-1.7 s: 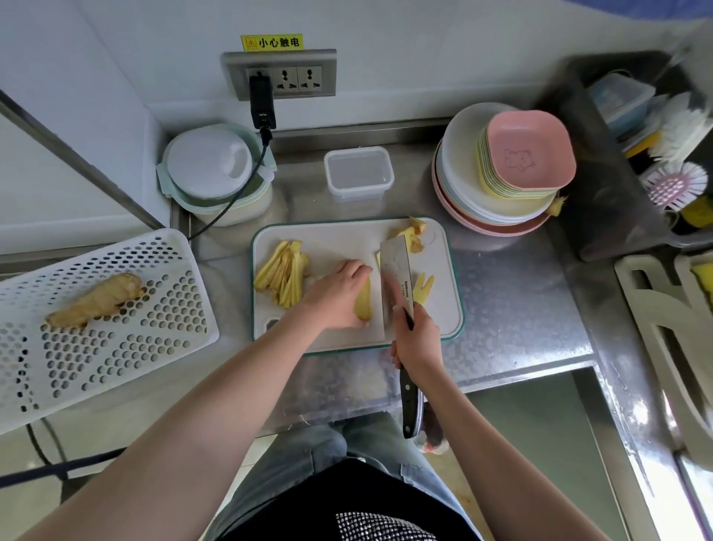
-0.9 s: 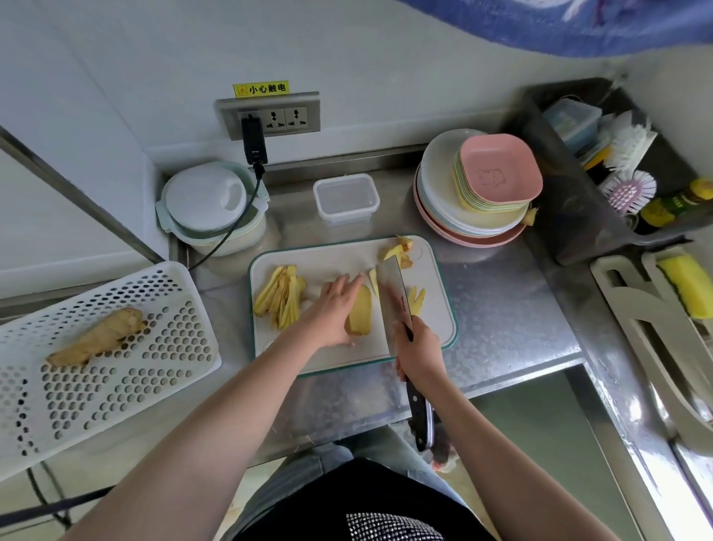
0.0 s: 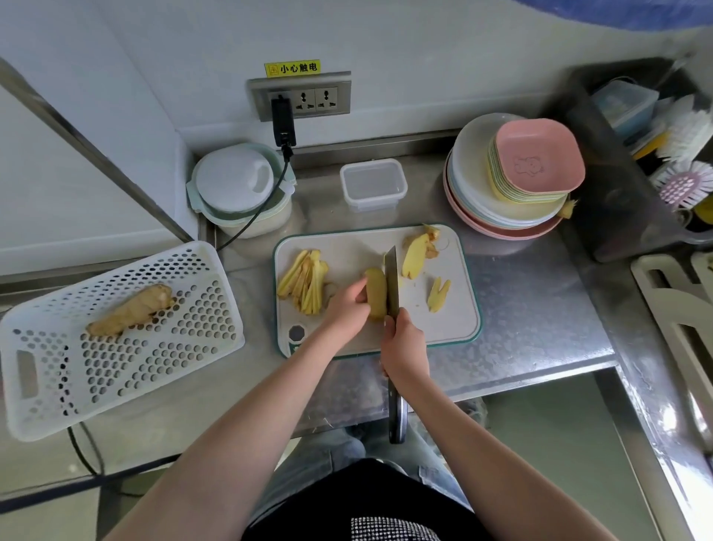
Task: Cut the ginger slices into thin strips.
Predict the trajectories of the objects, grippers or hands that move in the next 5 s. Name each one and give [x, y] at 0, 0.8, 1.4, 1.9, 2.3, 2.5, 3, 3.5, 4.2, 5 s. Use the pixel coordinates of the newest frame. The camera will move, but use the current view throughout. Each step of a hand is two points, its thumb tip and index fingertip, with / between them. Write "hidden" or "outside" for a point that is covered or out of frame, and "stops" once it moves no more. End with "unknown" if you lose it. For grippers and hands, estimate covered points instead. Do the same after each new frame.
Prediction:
cleaver with black handle: [393, 318] [393, 290] [404, 286] [386, 305] [382, 306] [383, 304] [421, 300] [445, 307] [429, 304] [404, 305]
single oval ginger slice: [414, 257] [414, 257] [414, 257] [414, 257] [414, 257] [414, 257] [414, 257] [419, 250] [372, 288] [371, 295]
left hand: [367, 309]/[369, 276] [365, 303]/[357, 276] [369, 304]/[367, 286] [365, 294]/[358, 293] [361, 292]/[357, 294] [371, 238]/[360, 269] [383, 247]/[374, 253] [420, 261]/[398, 243] [376, 297]/[362, 283] [357, 284]/[353, 286]
right hand: [391, 314]/[390, 329] [393, 285]/[398, 298] [404, 284]/[407, 296] [390, 307]/[391, 314] [391, 325]/[386, 303] [395, 322]/[387, 305] [424, 299]/[424, 305] [448, 301]/[446, 312] [433, 298]/[431, 308] [404, 298]/[405, 304]

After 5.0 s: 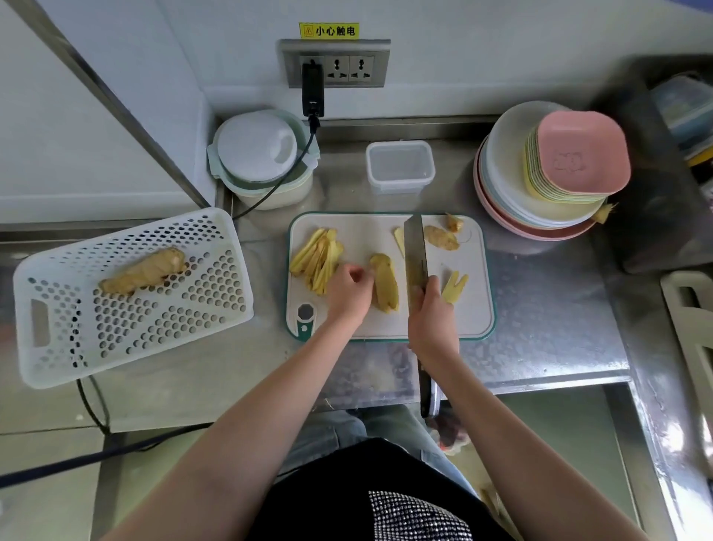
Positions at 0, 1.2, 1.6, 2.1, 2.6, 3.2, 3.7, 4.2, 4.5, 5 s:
cleaver with black handle: [419, 296] [402, 279] [400, 286] [396, 286] [392, 283] [395, 285] [393, 281] [407, 278] [393, 283] [390, 285]
stack of ginger slices: [384, 283] [381, 278] [380, 276] [378, 274] [373, 262] [375, 261] [377, 260] [379, 270] stops
left hand: [372, 269]/[367, 271] [372, 278]/[376, 279] [380, 278]/[369, 280] [379, 279]/[373, 280] [380, 282]/[372, 287] [377, 248]/[372, 246] [374, 273]/[357, 262] [345, 264]/[349, 270] [347, 245]/[352, 256] [379, 237]/[371, 247]
right hand: [419, 288]/[419, 295] [408, 279]/[409, 283] [401, 281]/[404, 289] [396, 285]/[399, 293] [399, 297]/[396, 287] [395, 300]/[391, 292] [398, 286]/[399, 290] [409, 277]/[414, 288] [395, 283]/[399, 292] [394, 287]/[394, 295]

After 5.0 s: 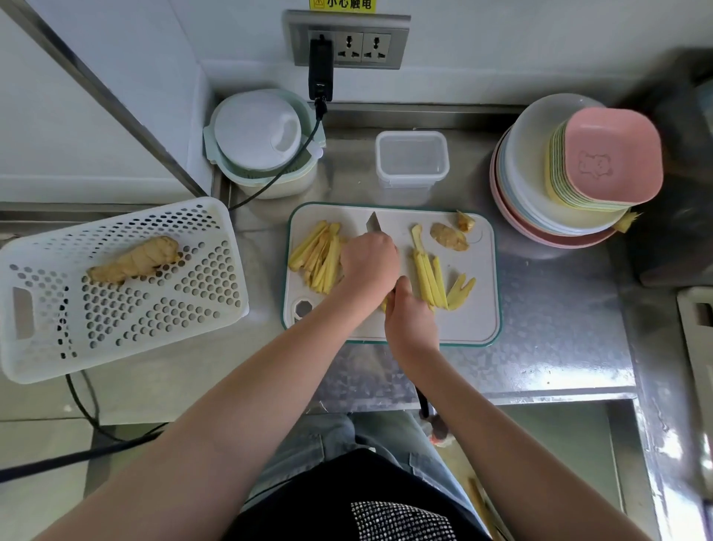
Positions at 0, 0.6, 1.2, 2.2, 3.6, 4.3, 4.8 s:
cleaver with black handle: [393, 288] [393, 291] [414, 292] [446, 317] [467, 318] [439, 299] [437, 303]
bunch of ginger strips: [316, 255] [316, 255] [316, 255] [326, 249] [338, 259] [351, 269] [354, 269]
small forked ginger piece: [460, 291] [460, 291] [460, 291] [436, 294] hidden hidden hidden
left hand: [385, 236]/[376, 246] [385, 232]/[371, 257] [412, 254]/[412, 253] [329, 252]/[302, 226] [390, 236]/[378, 198] [354, 312]/[309, 241] [362, 309]/[322, 252]
right hand: [397, 291]/[397, 299] [394, 290]/[395, 300] [418, 266]/[405, 284] [456, 328]/[450, 332] [476, 318]/[471, 333] [447, 285]/[455, 303] [444, 287]/[454, 311]

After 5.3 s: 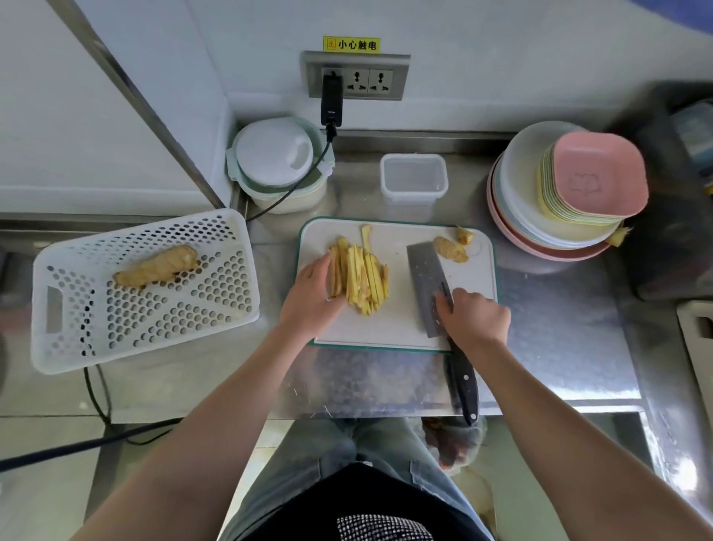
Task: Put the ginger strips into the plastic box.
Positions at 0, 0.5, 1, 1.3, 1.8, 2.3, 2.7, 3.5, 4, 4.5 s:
clear plastic box with hinged lid: [413, 178] [413, 178] [364, 197] [364, 248] [358, 281] [368, 296] [334, 326] [249, 288] [250, 282] [250, 282]
white cutting board with green rim: [397, 284] [397, 284] [397, 284] [397, 284] [397, 284] [397, 284] [397, 284] [397, 284] [395, 286] [401, 300]
left hand: [344, 290]/[327, 250] [338, 244]/[330, 215] [374, 231]/[329, 195] [380, 242]/[370, 250] [366, 266]/[352, 272] [345, 338]/[355, 287] [314, 368]/[308, 307] [237, 329]/[227, 311] [303, 322]/[301, 322] [290, 343]/[294, 319]
right hand: [443, 289]/[461, 309] [419, 205]/[406, 156] [383, 207]/[389, 183] [380, 247]/[392, 228] [373, 275]/[391, 264] [415, 228]/[424, 236] [339, 230]/[360, 240] [274, 263]/[281, 238] [502, 312]/[512, 306] [489, 332]/[508, 326]

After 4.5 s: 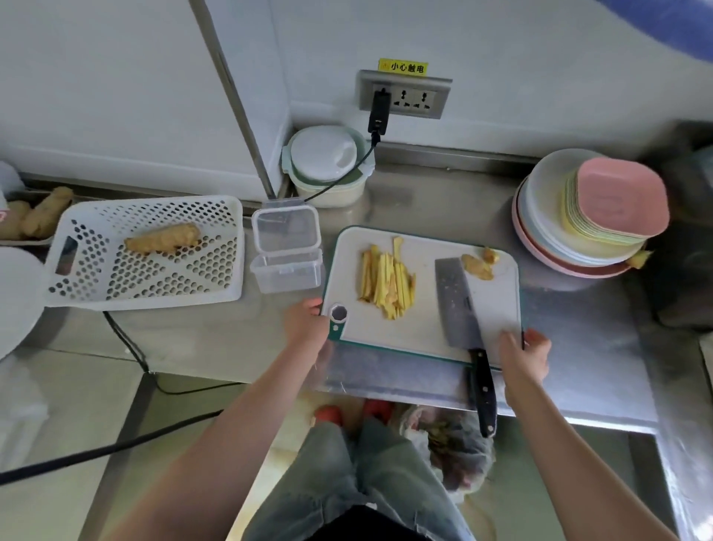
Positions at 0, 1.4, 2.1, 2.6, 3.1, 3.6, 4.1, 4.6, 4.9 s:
clear plastic box with hinged lid: [287, 260] [296, 281] [301, 342] [342, 409] [339, 422] [377, 449] [384, 441] [377, 442] [375, 443]
white cutting board with green rim: [422, 297] [423, 339] stops
bunch of ginger strips: [385, 280] [378, 310] [399, 351] [399, 351] [399, 351] [382, 357] [393, 350] [395, 353] [395, 360]
left hand: [316, 321]/[321, 301] [287, 309]/[283, 303] [325, 377]/[303, 368] [218, 402]/[320, 391] [302, 449]/[307, 405] [360, 422]/[361, 444] [346, 403]/[364, 432] [343, 401]/[358, 428] [340, 399]/[355, 420]
right hand: [505, 335]/[524, 334] [363, 319]/[392, 292] [333, 326]/[329, 308] [323, 377]/[310, 378] [351, 379]/[353, 365] [397, 342]/[387, 319] [397, 362]/[377, 339] [392, 391]/[370, 377] [396, 443]/[371, 431]

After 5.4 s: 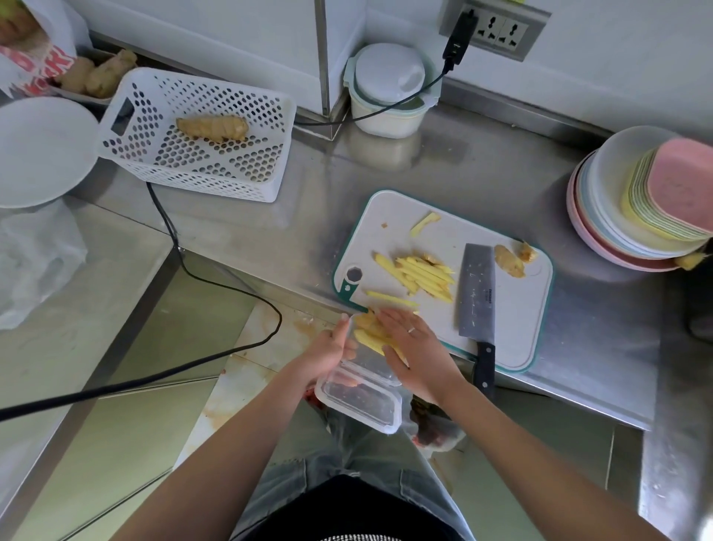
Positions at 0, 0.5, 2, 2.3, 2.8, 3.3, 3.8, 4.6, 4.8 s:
bunch of ginger strips: [377, 330] [374, 348] [368, 350] [369, 348] [375, 348] [375, 347] [368, 347] [363, 352] [374, 346]
left hand: [350, 312]/[356, 345] [349, 315]/[362, 349] [350, 309]/[349, 352] [344, 307]/[347, 345] [347, 312]/[355, 343] [348, 313]/[363, 349] [350, 307]/[361, 341] [345, 322]/[353, 329] [344, 312]/[358, 348]
right hand: [384, 343]/[377, 312] [387, 315]/[383, 283] [390, 336]/[372, 299] [400, 348]/[376, 322] [417, 291]/[411, 263] [401, 310]/[393, 280] [381, 359]/[363, 334] [361, 348]/[353, 326] [405, 280]/[410, 255]

